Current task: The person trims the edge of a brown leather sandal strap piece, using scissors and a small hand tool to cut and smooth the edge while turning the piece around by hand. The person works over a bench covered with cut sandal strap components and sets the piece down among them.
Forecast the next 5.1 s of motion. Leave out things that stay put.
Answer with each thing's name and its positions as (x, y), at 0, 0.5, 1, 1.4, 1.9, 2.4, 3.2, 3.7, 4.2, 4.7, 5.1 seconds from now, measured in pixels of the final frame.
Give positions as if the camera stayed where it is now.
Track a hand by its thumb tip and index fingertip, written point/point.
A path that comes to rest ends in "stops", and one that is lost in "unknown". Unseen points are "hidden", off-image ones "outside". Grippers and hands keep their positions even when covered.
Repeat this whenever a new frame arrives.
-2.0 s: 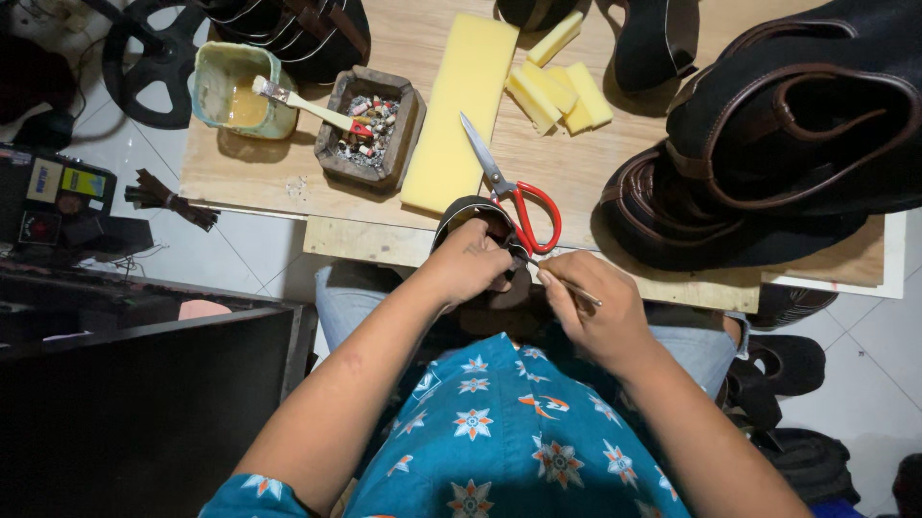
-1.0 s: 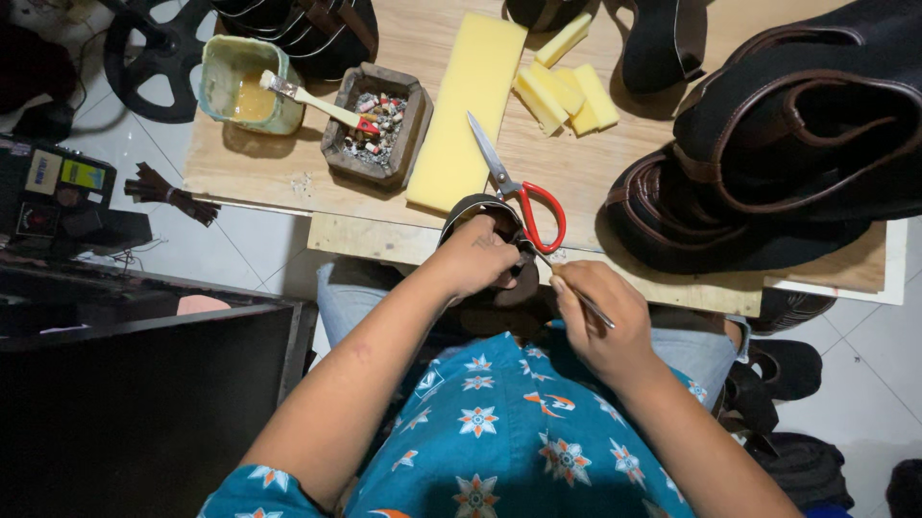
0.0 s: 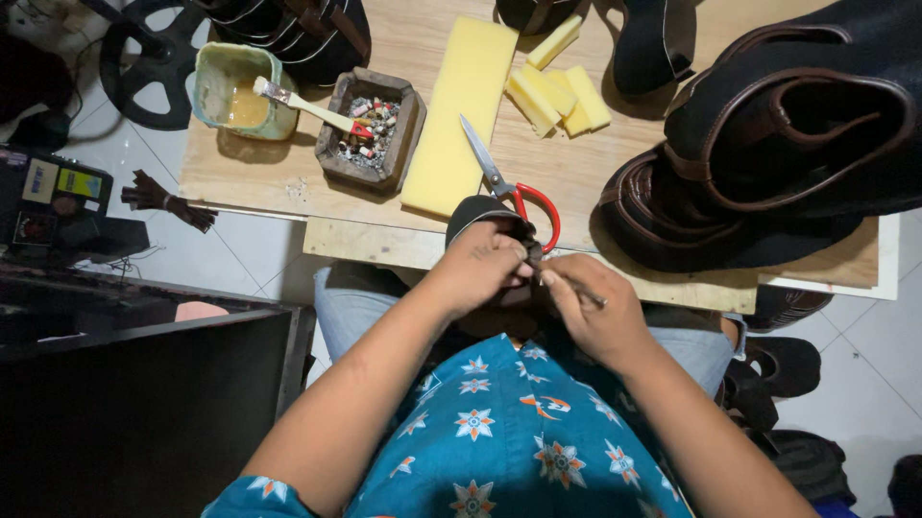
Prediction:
brown and black leather sandal upper: (497, 252) (514, 276) (513, 267) (506, 278) (501, 291) (501, 305) (476, 292) (452, 309) (422, 334) (520, 174) (538, 192)
thin metal hand tool: (576, 288) (579, 237) (586, 239) (536, 268) (541, 277) (547, 283) (545, 241) (558, 229) (534, 244) (529, 318) (534, 314)
left hand: (524, 248)/(526, 239) (516, 232)/(516, 231) (459, 229)/(461, 211) (493, 276)/(495, 269) (494, 284)/(495, 287) (476, 285)/(475, 279) (475, 254)/(482, 243) (470, 259)/(485, 264) (483, 288)/(490, 264) (496, 258)/(498, 240) (473, 256)/(486, 227)
right hand: (551, 276)/(549, 268) (554, 243)/(551, 239) (590, 232)/(581, 222) (522, 280)/(519, 268) (525, 293)/(516, 289) (524, 301)/(538, 279) (506, 271)/(509, 266) (507, 260)/(507, 259) (506, 275)/(498, 259) (541, 228)/(539, 225) (535, 229)/(544, 240)

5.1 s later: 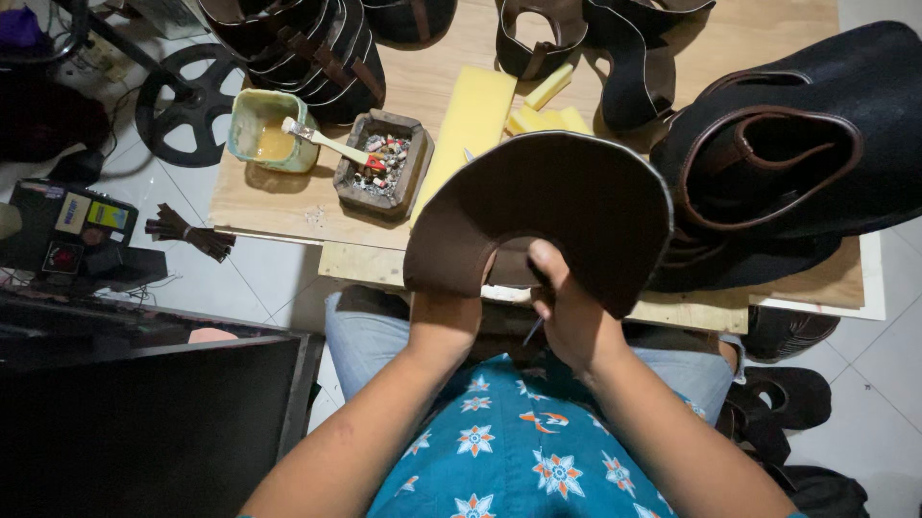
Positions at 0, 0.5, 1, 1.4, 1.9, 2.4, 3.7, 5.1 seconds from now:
brown and black leather sandal upper: (536, 216) (497, 179) (465, 176) (587, 258) (506, 224) (557, 212) (511, 241) (435, 273)
thin metal hand tool: (534, 329) (540, 323) (563, 227) hidden hidden hidden (579, 235) (563, 245)
left hand: (477, 277)/(489, 249) (502, 257)/(496, 244) (448, 245)/(449, 217) (481, 246)/(450, 181) (488, 258)/(503, 252) (495, 274)/(480, 228) (435, 308)/(424, 263) (520, 257)/(521, 269)
right hand: (534, 250)/(542, 260) (528, 256)/(528, 237) (528, 259)/(525, 237) (534, 261)/(538, 253) (523, 266)/(528, 249) (525, 251)/(525, 230) (541, 259)/(539, 259) (540, 250)/(546, 251)

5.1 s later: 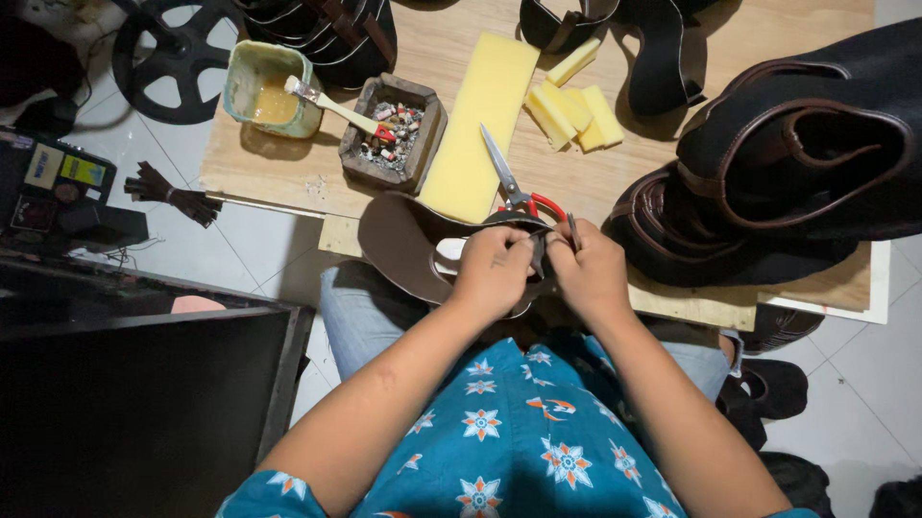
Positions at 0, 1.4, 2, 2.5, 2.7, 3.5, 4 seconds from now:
brown and black leather sandal upper: (439, 255) (453, 258) (454, 256) (458, 255) (462, 251) (473, 300) (470, 311)
thin metal hand tool: (573, 233) (615, 232) (612, 215) (581, 223) (570, 225) (550, 237) (547, 251)
left hand: (529, 243)/(529, 255) (534, 236)/(531, 244) (559, 252)/(551, 248) (559, 280)/(562, 253) (557, 293)/(559, 279) (514, 243)/(512, 229) (466, 266)/(474, 262)
right hand: (550, 237)/(555, 238) (593, 225)/(590, 225) (590, 213)/(583, 218) (611, 216)/(612, 204) (564, 242)/(570, 222) (543, 263)/(548, 254) (533, 300)/(517, 263)

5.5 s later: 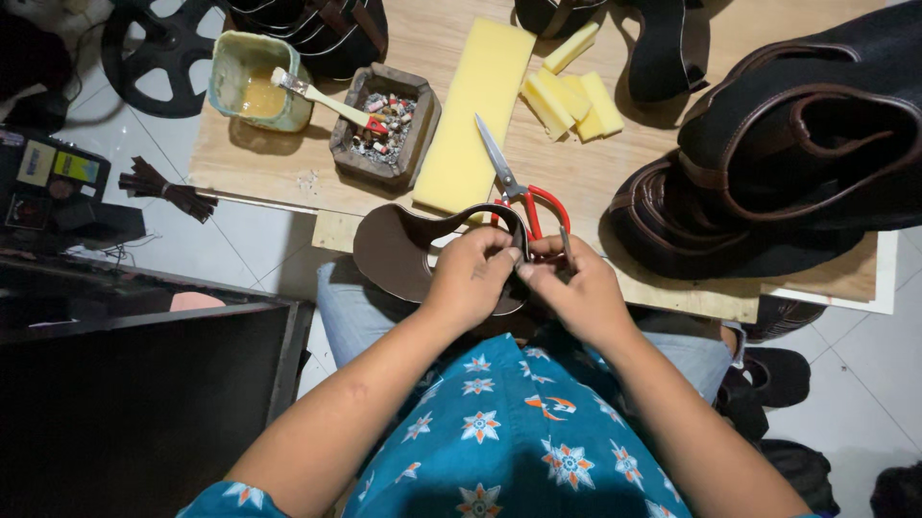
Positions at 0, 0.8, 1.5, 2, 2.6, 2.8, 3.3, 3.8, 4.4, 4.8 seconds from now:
brown and black leather sandal upper: (432, 259) (446, 253) (640, 174) (675, 183) (435, 334) (463, 376) (461, 375) (452, 363) (453, 386) (481, 377)
thin metal hand tool: (566, 248) (569, 217) hidden hidden (540, 258) (517, 288) (510, 286) (513, 292) (504, 292) (519, 300)
left hand: (516, 255)/(513, 253) (534, 317)/(542, 280) (537, 256)/(518, 224) (506, 261)/(518, 225) (486, 270)/(494, 249) (483, 281)/(480, 272) (486, 289)/(477, 287) (490, 304)/(488, 293) (488, 289)/(496, 286) (489, 289)/(493, 297)
right hand: (523, 274)/(534, 252) (532, 245)/(546, 230) (570, 210)/(571, 221) (566, 237)/(565, 212) (510, 274)/(524, 258) (509, 288)/(517, 278) (504, 301)/(514, 284) (502, 303)/(507, 291) (497, 304)/(519, 294) (506, 321)/(527, 302)

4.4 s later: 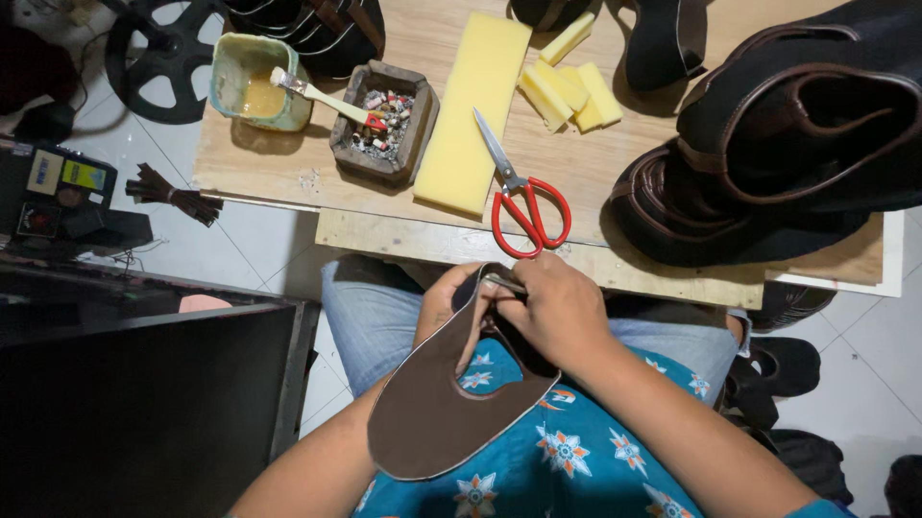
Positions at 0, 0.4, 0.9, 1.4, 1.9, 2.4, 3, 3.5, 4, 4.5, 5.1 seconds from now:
brown and black leather sandal upper: (458, 378) (485, 370) (487, 381) (489, 380) (494, 374) (493, 378) (493, 385) (514, 356) (523, 387) (507, 374) (360, 288)
red-handled scissors: (514, 183) (514, 183) (514, 183) (514, 183) (514, 183) (514, 183) (514, 183) (514, 183) (514, 183) (514, 183) (511, 213)
thin metal hand tool: (507, 285) (522, 293) (529, 290) (549, 285) (535, 291) (528, 293) (535, 289) (547, 314) (544, 321) (578, 277) (563, 213)
left hand: (491, 282)/(498, 279) (491, 282)/(496, 290) (503, 297)/(506, 289) (500, 295)/(497, 288) (500, 290)/(506, 287) (501, 292)/(505, 297) (505, 286)/(508, 282) (512, 301)/(500, 292) (515, 307)/(501, 291) (503, 281)/(503, 270) (429, 256)/(433, 239)
right hand: (500, 297)/(521, 286) (510, 314)/(530, 295) (521, 312)/(537, 296) (516, 322)/(532, 308) (516, 312)/(531, 283) (515, 306)/(535, 296) (522, 301)/(541, 304) (530, 326)/(538, 307) (526, 332)/(543, 321) (541, 291)/(549, 275) (540, 254)/(544, 238)

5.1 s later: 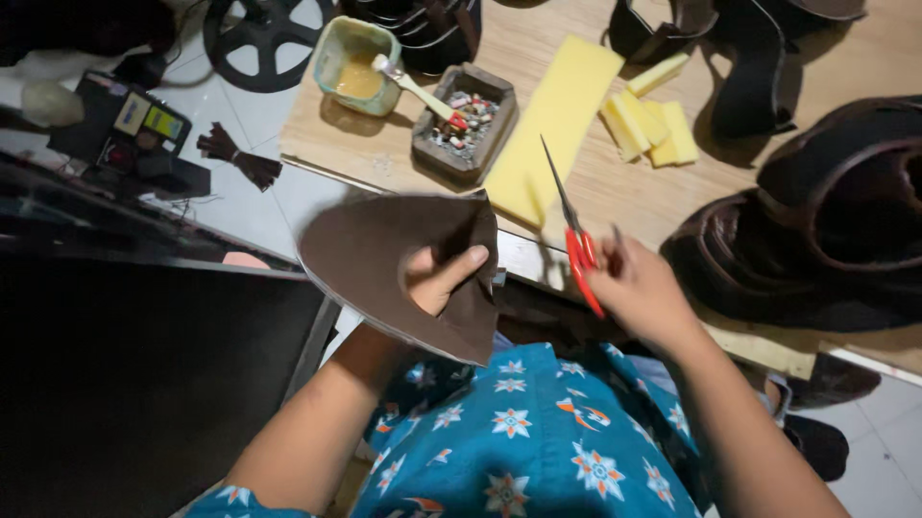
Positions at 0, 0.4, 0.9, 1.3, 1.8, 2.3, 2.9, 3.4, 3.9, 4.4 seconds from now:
brown and black leather sandal upper: (411, 273) (385, 238) (468, 273) (483, 289) (470, 290) (450, 238) (460, 342) (495, 389) (510, 396) (505, 396)
red-handled scissors: (573, 230) (589, 366) (578, 371) (576, 370) (570, 366) (581, 320) (609, 226) stops
thin metal hand tool: (618, 242) (641, 385) (638, 387) (638, 385) (638, 377) (631, 337) (607, 251) (566, 302) (551, 340) (561, 335)
left hand: (483, 257)/(488, 241) (480, 260)/(497, 258) (488, 273)/(502, 253) (488, 272)/(497, 261) (481, 280)/(498, 252) (482, 247)/(486, 232) (509, 294)/(505, 266) (529, 293)/(523, 284) (526, 305)/(516, 297) (528, 304)/(522, 297)
right hand: (586, 277)/(592, 262) (619, 432)/(593, 385) (598, 425)/(590, 401) (596, 418)/(588, 403) (590, 412)/(586, 400) (614, 365)/(609, 343) (604, 263)/(629, 246) (542, 323)/(563, 303) (541, 341)/(544, 317) (545, 322)/(548, 313)

